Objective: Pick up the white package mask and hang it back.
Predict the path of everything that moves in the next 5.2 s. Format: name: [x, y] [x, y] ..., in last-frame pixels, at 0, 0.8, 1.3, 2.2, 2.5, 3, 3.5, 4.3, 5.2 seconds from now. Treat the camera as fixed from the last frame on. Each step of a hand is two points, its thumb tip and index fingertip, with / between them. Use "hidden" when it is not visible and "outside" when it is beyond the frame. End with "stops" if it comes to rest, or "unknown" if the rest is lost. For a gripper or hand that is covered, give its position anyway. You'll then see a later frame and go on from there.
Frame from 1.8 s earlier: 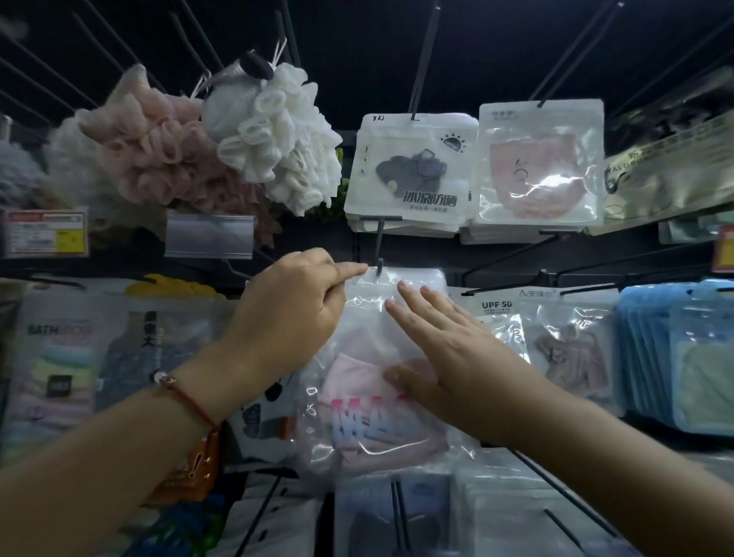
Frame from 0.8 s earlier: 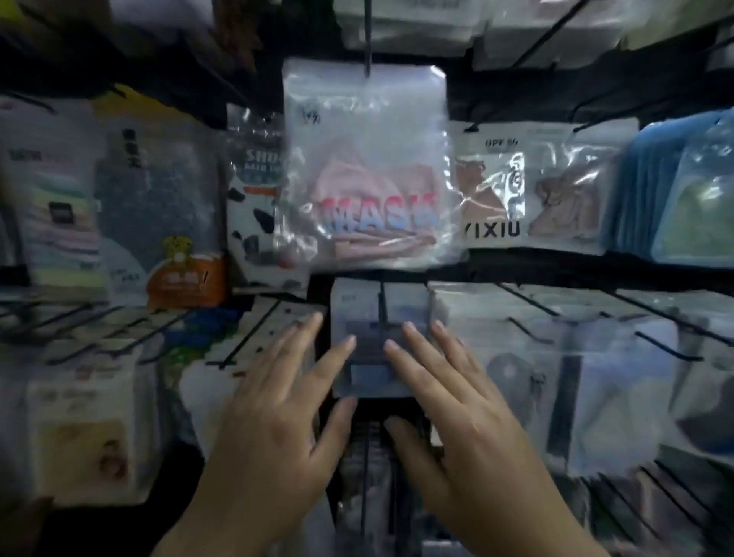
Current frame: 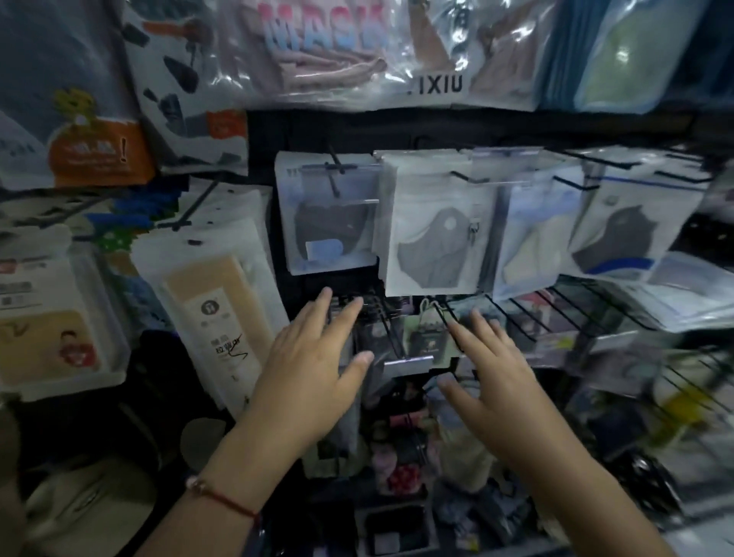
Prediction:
blue 3D package with beige mask: [537, 235] [537, 235] [537, 235] [538, 242] [560, 252] [617, 247] [567, 309] [409, 314] [347, 299]
blue 3D package with gray mask: hidden hidden hidden hidden [511, 265] [532, 281] [556, 301] [367, 312] [318, 238]
clear plastic price tag holder: hidden hidden hidden hidden hidden hidden hidden [338, 186] [348, 152]
left hand: [370, 343]/[357, 284] [556, 282]/[541, 235] [525, 252]/[508, 216] [527, 254]/[509, 267] [541, 261]/[534, 254] [583, 275]/[563, 253] [538, 275]/[528, 278] [335, 274]/[347, 271] [294, 210]/[320, 191]
right hand: [433, 371]/[448, 307] [604, 292]/[608, 247] [582, 258]/[585, 232] [570, 258]/[566, 239] [585, 253]/[580, 240] [664, 199]/[658, 185] [583, 273]/[566, 246] [428, 263]/[419, 264] [364, 238]/[368, 245]

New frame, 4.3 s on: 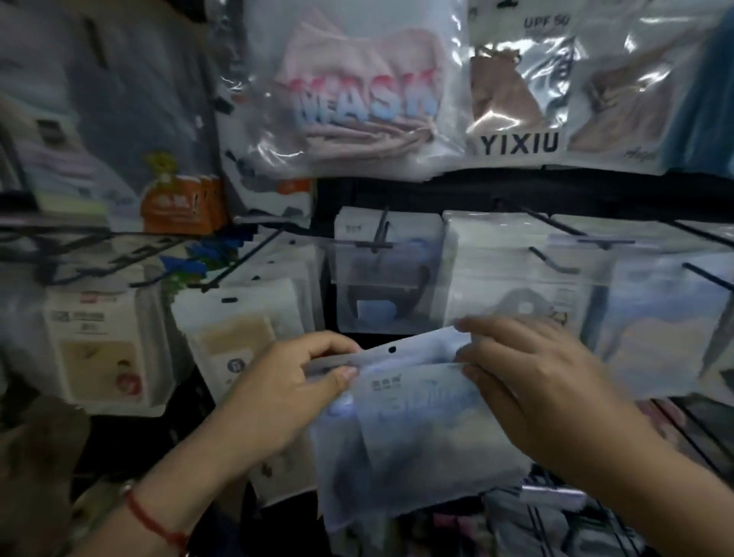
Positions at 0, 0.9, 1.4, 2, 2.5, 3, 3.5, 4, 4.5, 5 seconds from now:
blue 3D package with beige mask: [442, 431] [370, 391] [382, 397] [382, 393] [368, 385] [371, 353] [379, 340] [373, 314] stops
blue 3D package with gray mask: [384, 419] [344, 316] [358, 312] [371, 301] [343, 293] [343, 293] hidden hidden hidden hidden
clear plastic price tag holder: [373, 262] [387, 225] [385, 227] [385, 228] [384, 226] [378, 228] [376, 228] [373, 263] stops
left hand: [354, 364]/[367, 364] [320, 283]/[350, 266] [330, 277]/[360, 255] [337, 284]/[367, 249] [347, 354]/[374, 319] [335, 299]/[375, 270] [336, 300]/[370, 257] [365, 346]/[368, 294] [465, 413]/[465, 364] [603, 388]/[580, 337]
right hand: [473, 371]/[462, 369] [393, 327]/[400, 333] [397, 327]/[407, 333] [398, 328]/[409, 337] [388, 325]/[401, 332] [403, 319]/[380, 267] [403, 323]/[382, 275] [402, 371]/[390, 314] [531, 424]/[533, 364] [687, 406]/[702, 353]

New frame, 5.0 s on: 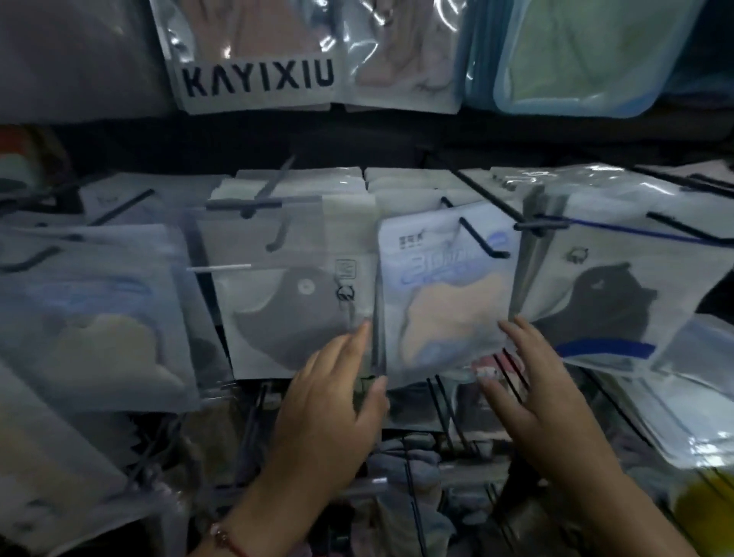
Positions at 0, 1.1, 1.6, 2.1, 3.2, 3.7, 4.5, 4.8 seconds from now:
blue 3D package with pink mask: [447, 293] [455, 309] [498, 345] [539, 375] [147, 506] outside outside outside
blue 3D package with dark mask: hidden hidden hidden [522, 374] [96, 413] outside outside [4, 336]
left hand: [383, 371]/[368, 314] [407, 358]/[394, 351] [421, 357]/[423, 342] [442, 328]/[456, 321] [35, 388]/[63, 388] outside outside outside/[12, 267]
right hand: [475, 374]/[493, 314] [504, 334]/[509, 319] [558, 305]/[538, 275] [577, 307]/[558, 273] [185, 428]/[195, 412] outside/[27, 398] outside/[28, 366] outside/[22, 373]

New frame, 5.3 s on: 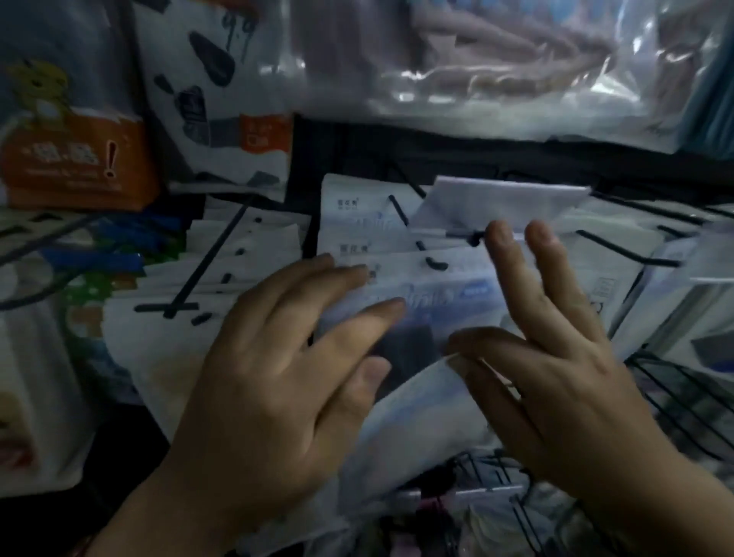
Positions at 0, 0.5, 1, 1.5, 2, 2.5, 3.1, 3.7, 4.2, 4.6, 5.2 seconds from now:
blue 3D package with pink mask: [415, 434] [414, 411] [422, 352] [424, 366] [420, 338] stops
blue 3D package with cream mask: [661, 308] [661, 308] [661, 308] [661, 308] [661, 308] [661, 308] [661, 308] [661, 298] [699, 322] outside outside
blue 3D mask package: hidden hidden hidden hidden hidden hidden hidden hidden [632, 240] [649, 380] [678, 384]
clear plastic price tag holder: [495, 207] [493, 203] [496, 209] [495, 211] [489, 218] [465, 262] stops
left hand: [381, 334]/[395, 286] [394, 327]/[452, 295] [377, 289]/[414, 249] [376, 291]/[405, 251] [383, 321]/[373, 256] [471, 431]/[454, 368] [658, 384]/[632, 330] [631, 343]/[586, 315] [639, 346]/[626, 342] [673, 350]/[676, 366] outside/[699, 383]
right hand: [459, 349]/[455, 353] [456, 337]/[443, 307] [470, 349]/[452, 290] [472, 355]/[451, 295] [465, 364]/[447, 298] [570, 440]/[562, 366] [712, 413]/[719, 354] [691, 321]/[684, 301] outside/[724, 335] outside outside

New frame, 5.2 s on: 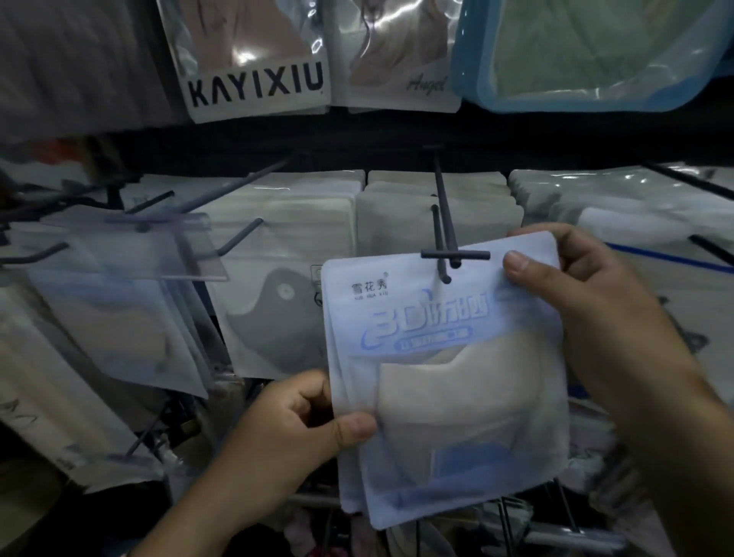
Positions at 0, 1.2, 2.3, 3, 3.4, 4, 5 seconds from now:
blue 3D package with cream mask: [450, 379] [347, 436] [13, 430] [16, 406] [18, 418] [24, 410] [10, 378]
blue 3D mask package: [342, 396] [330, 403] outside [22, 311] [34, 307] [25, 295] [25, 295]
left hand: [371, 426]/[367, 398] [318, 372]/[308, 373] outside outside/[8, 248] outside/[29, 246] outside/[12, 249] outside
right hand: [513, 264]/[503, 242] [397, 359]/[412, 336] [15, 357]/[39, 356] [12, 337]/[34, 340] [6, 335]/[30, 338] [9, 331]/[27, 334] outside

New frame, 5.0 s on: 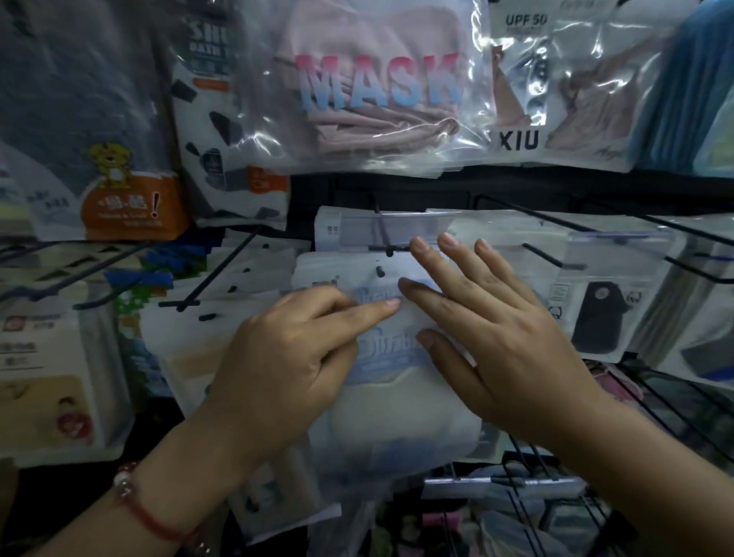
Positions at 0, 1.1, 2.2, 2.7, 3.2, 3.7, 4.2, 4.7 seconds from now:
blue 3D package with cream mask: [390, 379] [361, 334] stops
white packages with gray mask: [539, 281] [539, 281] [531, 308] [555, 325] [576, 359] [608, 424] [684, 464] outside
clear plastic price tag holder: [396, 231] [382, 267] [382, 267] [382, 267] [382, 267] [382, 267] hidden hidden
left hand: [349, 328]/[391, 291] [384, 384]/[383, 331] [472, 356]/[434, 314] [478, 356]/[477, 356] [510, 399]/[485, 400] [520, 387]/[503, 331] [607, 389]/[607, 402] outside/[695, 406]
right hand: [423, 321]/[408, 275] [438, 374]/[424, 314] [560, 360]/[581, 314] [578, 355]/[576, 342] [612, 326]/[595, 307] [651, 402]/[633, 364] [665, 418]/[679, 347] [709, 424]/[721, 393]

